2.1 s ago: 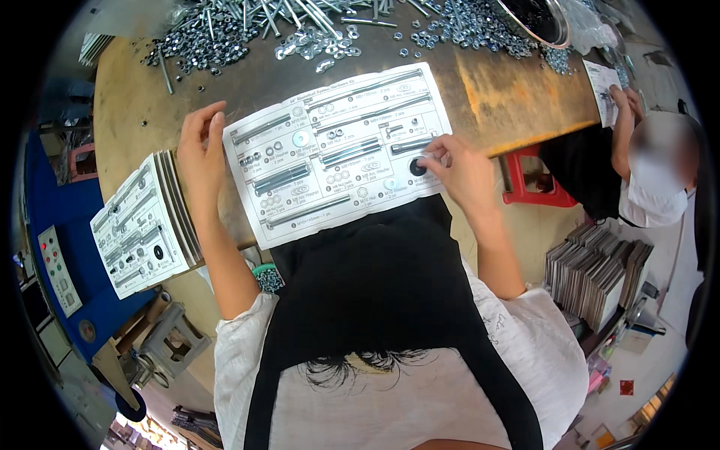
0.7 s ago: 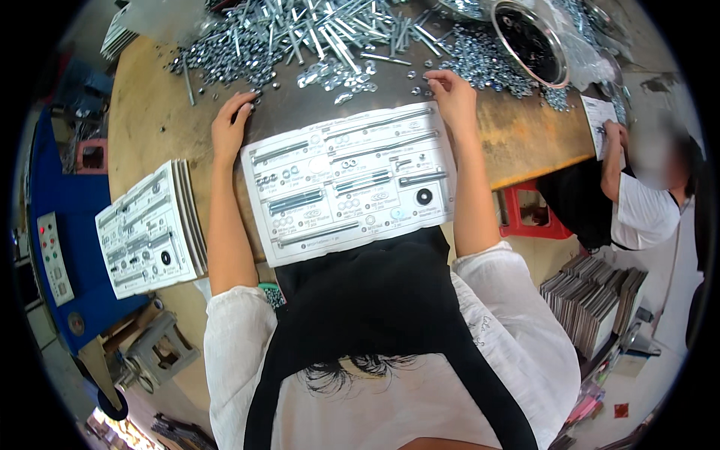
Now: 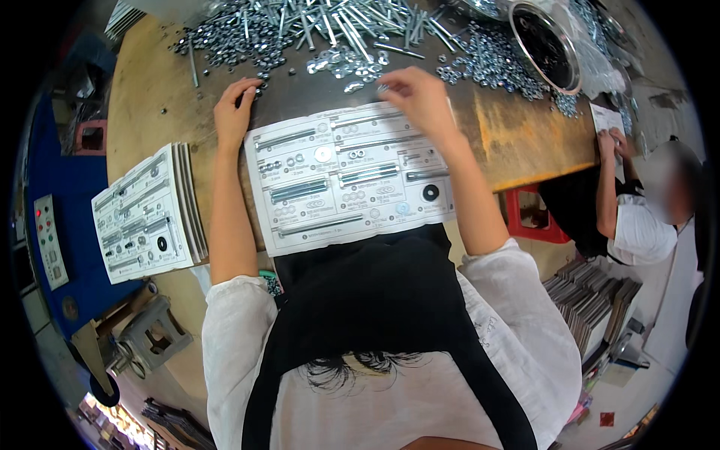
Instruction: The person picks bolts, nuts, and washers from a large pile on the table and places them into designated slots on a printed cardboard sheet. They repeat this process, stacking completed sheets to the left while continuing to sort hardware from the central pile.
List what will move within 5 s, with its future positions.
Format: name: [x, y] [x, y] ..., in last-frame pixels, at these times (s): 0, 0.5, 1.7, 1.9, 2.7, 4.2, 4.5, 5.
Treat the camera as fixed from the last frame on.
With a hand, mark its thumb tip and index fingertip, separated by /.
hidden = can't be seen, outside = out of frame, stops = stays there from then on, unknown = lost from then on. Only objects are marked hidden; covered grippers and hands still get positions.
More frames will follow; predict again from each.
silver hex nut: [381, 88] [328, 123] [322, 126] stops
pair of lock nuts: hidden hidden hidden [283, 79] [352, 127] stops
set of three lock nuts: hidden hidden hidden [242, 89] [228, 115] [358, 196] stops
left hand: [251, 87]/[256, 81] [254, 87]/[259, 80] [240, 88]/[247, 80] [235, 88]/[240, 79] [234, 112]/[228, 106] [352, 204]/[353, 193] [252, 116]/[253, 108] [253, 108]/[245, 101]
right hand: [385, 95]/[382, 83] [335, 131]/[328, 122] [304, 73]/[305, 69] [288, 86]/[286, 79] [356, 134]/[355, 125] [368, 202]/[365, 188] [324, 130]/[318, 121] [275, 93]/[276, 91]

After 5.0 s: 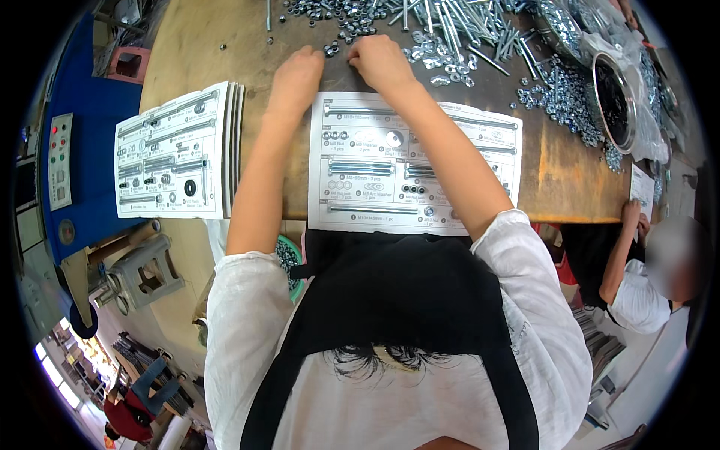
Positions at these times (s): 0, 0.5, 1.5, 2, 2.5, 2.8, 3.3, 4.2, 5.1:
set of three lock nuts: [330, 49] [313, 64] [337, 185] hidden hidden hidden [368, 186] stops
small stack of curved washers: hidden hidden hidden hidden [424, 84] [425, 81] [448, 189] stops
small stack of curved washers: hidden hidden hidden hidden hidden hidden hidden [431, 77] [372, 186]
left hand: [322, 70]/[316, 61] [301, 64]/[294, 58] [330, 190]/[325, 179] [434, 87]/[428, 74] [425, 91]/[420, 79] [424, 85]/[420, 74] [440, 197]/[446, 186] [430, 82]/[426, 71] [432, 114]/[423, 109]
right hand: [350, 61]/[352, 60] [333, 72]/[334, 63] [367, 160]/[367, 150] [493, 98]/[489, 91] [537, 153]/[534, 147] [538, 150]/[535, 143] stops

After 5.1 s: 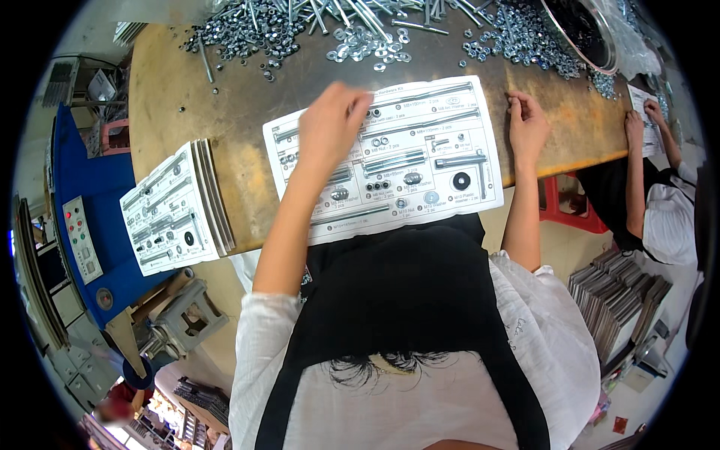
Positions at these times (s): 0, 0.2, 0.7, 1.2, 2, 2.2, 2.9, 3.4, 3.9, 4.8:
printed cardboard hardware sheet: [384, 159] [384, 159] [384, 159] [384, 159] [384, 159] [384, 159] [384, 159] [384, 149] [355, 146] [174, 209]
small stack of curved washers: hidden hidden [350, 76] [360, 63] [417, 118] [438, 113] [451, 99] hidden hidden hidden
left hand: [373, 106]/[365, 105] [384, 69]/[371, 62] [356, 78]/[350, 77] [357, 73]/[346, 64] [412, 127]/[412, 108] [437, 125]/[432, 109] [397, 109]/[391, 94] [298, 230]/[292, 219] [280, 241]/[269, 214] [143, 266]/[135, 248]
right hand: [515, 98]/[512, 93] [511, 99]/[508, 93] [389, 60]/[390, 55] [379, 68]/[370, 59] [430, 130]/[436, 98] [479, 125]/[479, 97] [506, 121]/[500, 112] [493, 125]/[489, 125] [505, 102]/[495, 92] [211, 178]/[211, 170]

